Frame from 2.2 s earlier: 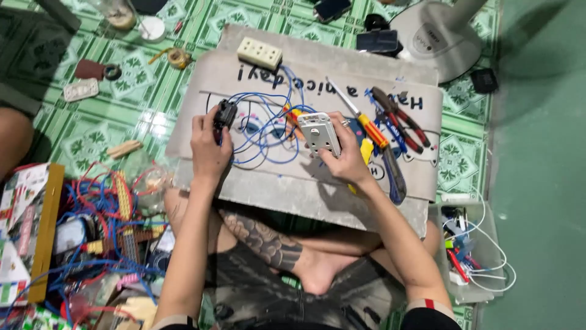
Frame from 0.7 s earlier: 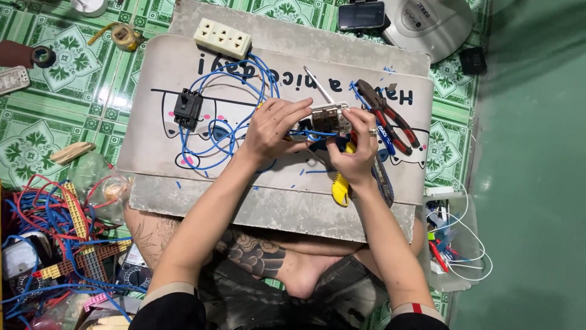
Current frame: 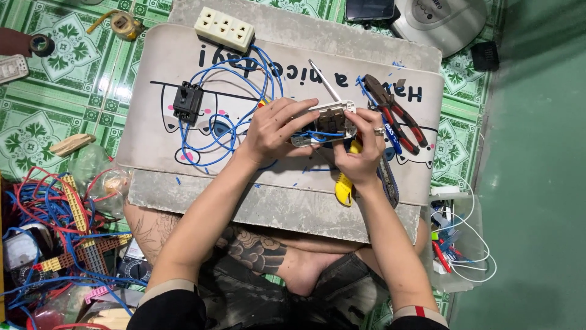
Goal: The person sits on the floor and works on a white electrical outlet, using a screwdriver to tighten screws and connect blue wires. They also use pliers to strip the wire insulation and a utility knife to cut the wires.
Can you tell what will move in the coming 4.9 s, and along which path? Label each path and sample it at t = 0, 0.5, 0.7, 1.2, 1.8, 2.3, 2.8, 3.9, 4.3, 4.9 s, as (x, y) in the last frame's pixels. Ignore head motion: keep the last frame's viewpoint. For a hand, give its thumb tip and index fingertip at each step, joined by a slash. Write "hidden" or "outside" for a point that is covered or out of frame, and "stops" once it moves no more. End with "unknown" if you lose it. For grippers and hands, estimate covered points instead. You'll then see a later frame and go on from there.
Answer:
left hand: (324, 143)/(322, 113) (322, 151)/(323, 113) (323, 148)/(325, 117) (310, 134)/(320, 120) (308, 142)/(314, 138) (315, 141)/(315, 133) (326, 140)/(312, 123) (321, 127)/(313, 114) (321, 133)/(313, 100) (320, 130)/(309, 102)
right hand: (341, 133)/(345, 111) (331, 130)/(343, 115) (336, 132)/(342, 120) (335, 130)/(350, 130) (335, 130)/(349, 126) (342, 130)/(356, 115) (341, 132)/(347, 113) (345, 129)/(353, 117) (342, 134)/(360, 118) (332, 133)/(361, 108)

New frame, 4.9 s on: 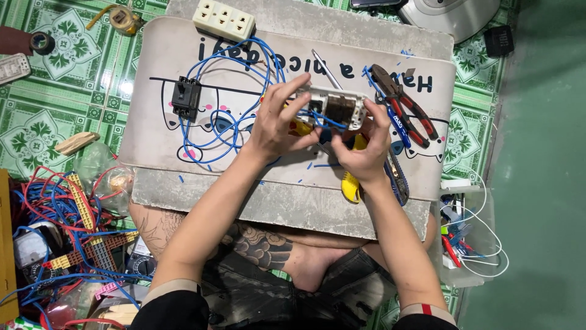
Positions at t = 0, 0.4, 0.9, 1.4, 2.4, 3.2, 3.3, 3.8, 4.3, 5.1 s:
white electrical outlet with blue wires: (330, 108) (332, 110) (331, 108) (332, 111) (328, 106) (276, 52) (274, 52) (332, 114) (336, 130) (338, 133)
left hand: (325, 124)/(313, 96) (329, 129)/(318, 100) (325, 125)/(315, 89) (321, 128)/(312, 94) (318, 116)/(311, 113) (275, 81)/(266, 85) (274, 82)/(270, 80) (314, 115)/(318, 120) (320, 120)/(321, 122) (321, 124)/(324, 126)
right hand: (337, 128)/(368, 101) (336, 122)/(357, 95) (335, 131)/(360, 89) (333, 132)/(358, 96) (352, 127)/(354, 106) (341, 125)/(339, 113) (339, 126)/(336, 115) (332, 119)/(352, 99) (341, 113)/(344, 115) (339, 117)/(345, 119)

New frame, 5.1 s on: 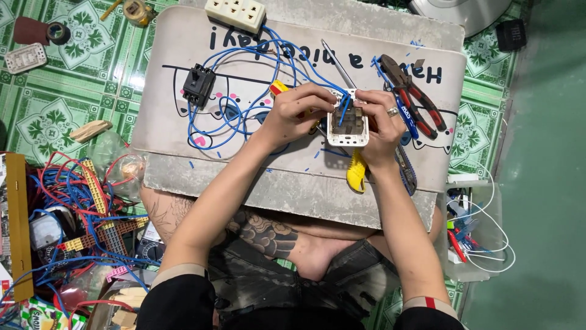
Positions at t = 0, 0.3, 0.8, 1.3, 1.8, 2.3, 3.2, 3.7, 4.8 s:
white electrical outlet with blue wires: (347, 119) (348, 119) (350, 122) (351, 123) (350, 131) (350, 136) (338, 128) (337, 129) (333, 113)
left hand: (331, 111)/(334, 112) (332, 109)/(331, 111) (333, 113)/(334, 116) (332, 115)/(336, 117) (333, 131)/(335, 128) (334, 130)/(335, 132) (338, 130)/(331, 114) (338, 127)/(331, 116) (336, 115)/(329, 112)
right hand: (349, 104)/(355, 105) (349, 103)/(354, 105) (352, 104)/(356, 109) (352, 109)/(356, 108) (358, 127)/(362, 125) (366, 148)/(363, 131) (356, 122)/(350, 115) (357, 118)/(356, 117) (353, 110)/(352, 111)

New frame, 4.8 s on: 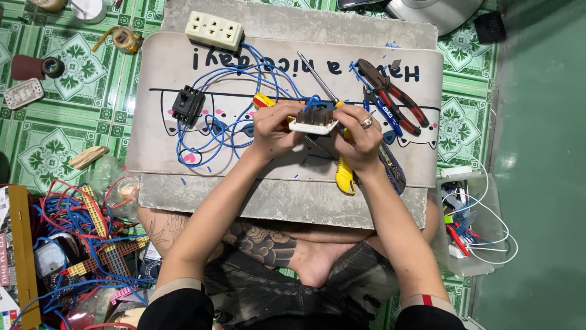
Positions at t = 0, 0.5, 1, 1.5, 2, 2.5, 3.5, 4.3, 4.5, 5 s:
white electrical outlet with blue wires: (314, 119) (323, 129) (322, 131) (324, 130) (325, 131) (325, 130) (327, 131) (327, 130) (326, 131) (324, 125)

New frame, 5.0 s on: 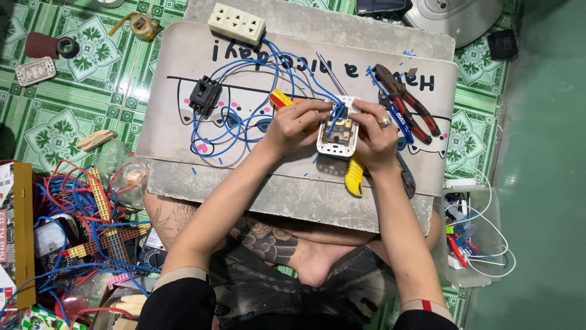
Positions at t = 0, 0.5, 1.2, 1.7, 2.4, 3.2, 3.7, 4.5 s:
white electrical outlet with blue wires: (339, 127) (336, 118) (333, 107) (340, 106) (341, 114) (345, 113) (316, 83) (295, 65)
long screwdriver with yellow and red handle: (346, 94) (346, 94) (346, 94) (346, 94) (346, 94) (346, 94) (346, 94) (360, 93)
left hand: (332, 123)/(326, 119) (320, 109)/(319, 109) (320, 98)/(322, 97) (327, 105)/(324, 104) (327, 104)/(328, 107) (322, 97)/(325, 92) (311, 76)/(312, 85) (284, 76)/(269, 45)
right hand: (352, 114)/(350, 116) (391, 116)/(377, 110) (359, 111)/(361, 108) (339, 119)/(362, 87) (325, 133)/(352, 92) (322, 135)/(368, 86) (367, 101)/(375, 91) (365, 105)/(367, 97)

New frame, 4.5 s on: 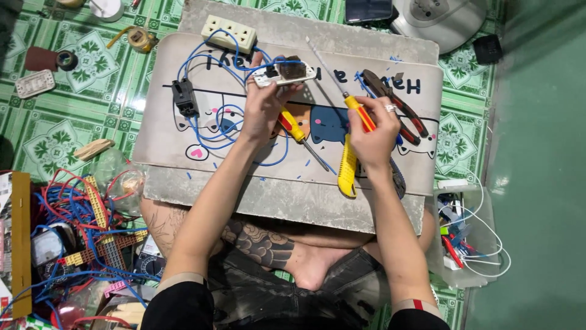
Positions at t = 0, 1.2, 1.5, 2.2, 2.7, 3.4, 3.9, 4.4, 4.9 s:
white electrical outlet with blue wires: (285, 72) (268, 61) stops
long screwdriver with yellow and red handle: (348, 97) (332, 112) (333, 111) (333, 112) (332, 113) (332, 113) (332, 114) (337, 109) (340, 109)
left hand: (275, 82)/(260, 54) (278, 77)/(253, 49) (277, 77)/(250, 49) (278, 79)/(244, 45) (280, 80)/(253, 48) (280, 80)/(252, 46) stops
right hand: (353, 109)/(355, 100) (345, 124)/(343, 113) (345, 123)/(343, 114) (345, 123)/(341, 115) (338, 125)/(337, 108) (334, 124)/(336, 110) (338, 124)/(335, 108) (341, 119)/(343, 105) (345, 119)/(347, 105)

